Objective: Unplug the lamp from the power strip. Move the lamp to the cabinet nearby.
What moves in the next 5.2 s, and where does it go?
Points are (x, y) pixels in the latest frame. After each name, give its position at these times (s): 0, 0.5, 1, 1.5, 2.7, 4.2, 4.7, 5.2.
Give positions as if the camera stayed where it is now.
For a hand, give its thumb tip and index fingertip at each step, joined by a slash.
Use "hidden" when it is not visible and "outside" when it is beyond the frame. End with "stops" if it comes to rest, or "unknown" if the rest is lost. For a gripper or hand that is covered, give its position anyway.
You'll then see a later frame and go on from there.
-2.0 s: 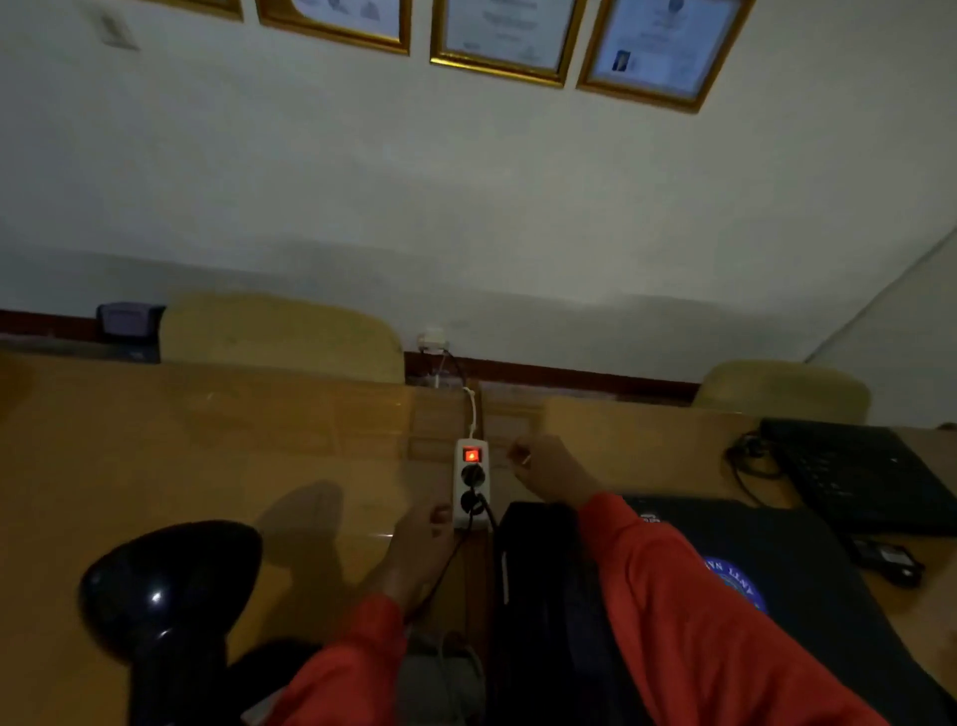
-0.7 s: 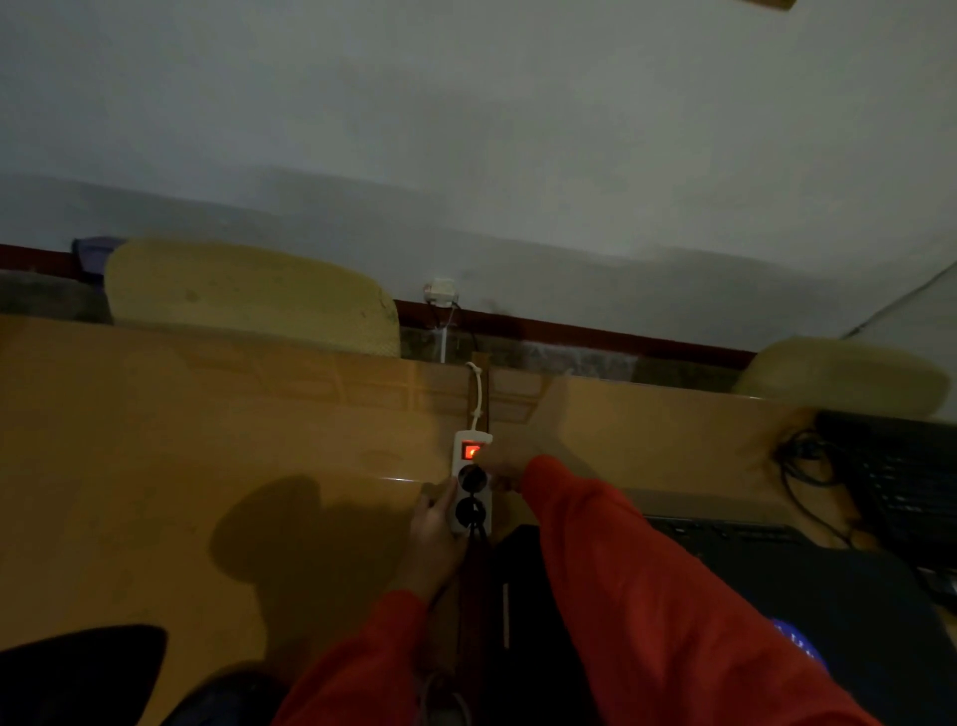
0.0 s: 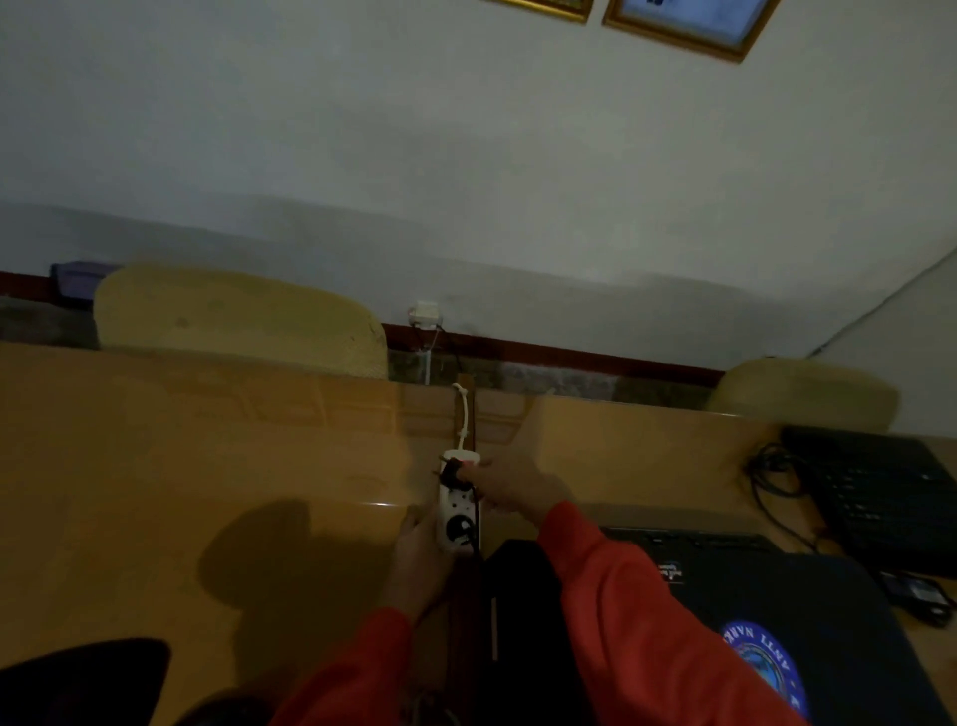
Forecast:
black desk lamp: (97, 696) (97, 696) (97, 696) outside hidden hidden hidden hidden
black lamp plug: (455, 475) (456, 519) (392, 705) outside hidden hidden hidden hidden
left hand: (457, 541)/(453, 515) (419, 640)/(429, 608) outside outside unknown
right hand: (462, 470)/(470, 487) (460, 537)/(454, 534) outside outside unknown

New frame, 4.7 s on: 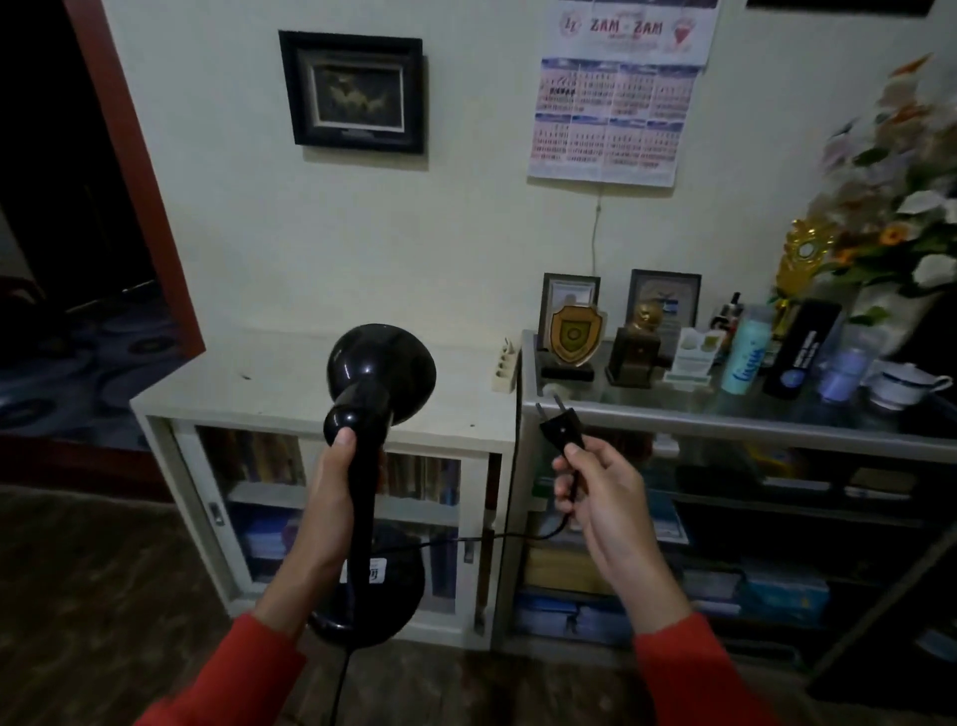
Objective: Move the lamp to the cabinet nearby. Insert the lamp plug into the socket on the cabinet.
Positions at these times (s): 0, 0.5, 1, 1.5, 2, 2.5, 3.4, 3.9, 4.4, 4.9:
black desk lamp: (363, 464) (389, 332) (397, 299) (405, 312) (407, 318) stops
black lamp plug: (562, 430) (510, 325) (485, 297) (485, 307) (496, 333) (506, 344) (501, 364) stops
left hand: (352, 429)/(389, 438) (378, 301)/(402, 306) (388, 273)/(410, 281) (396, 284)/(418, 298) (398, 291)/(419, 303) (402, 350)/(405, 344) (489, 380)/(494, 374) stops
right hand: (567, 448)/(558, 440) (513, 337)/(509, 335) (489, 308)/(484, 302) (487, 316)/(484, 312) (499, 340)/(496, 335) (509, 352)/(507, 344) (509, 363)/(507, 365) stops

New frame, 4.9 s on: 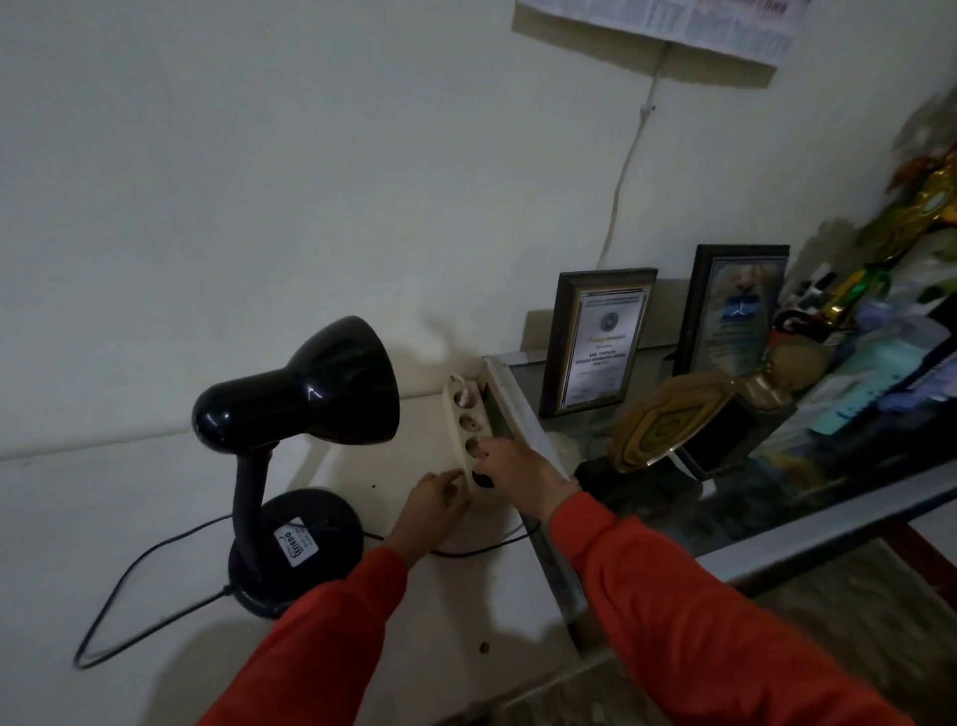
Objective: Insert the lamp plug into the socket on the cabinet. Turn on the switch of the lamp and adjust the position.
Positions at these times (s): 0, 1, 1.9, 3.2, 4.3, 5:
black desk lamp: (260, 457) (269, 455) (263, 439) (289, 435) (290, 436) (282, 435)
left hand: (467, 490)/(456, 466) (301, 441)/(234, 371) (271, 414)/(234, 359) (281, 466)/(264, 414) (276, 486)/(273, 459) (258, 525)/(254, 468)
right hand: (498, 464)/(485, 463) (281, 608)/(342, 500) (285, 590)/(352, 494) (344, 527)/(339, 505) (343, 535)/(336, 509) (346, 552)/(344, 514)

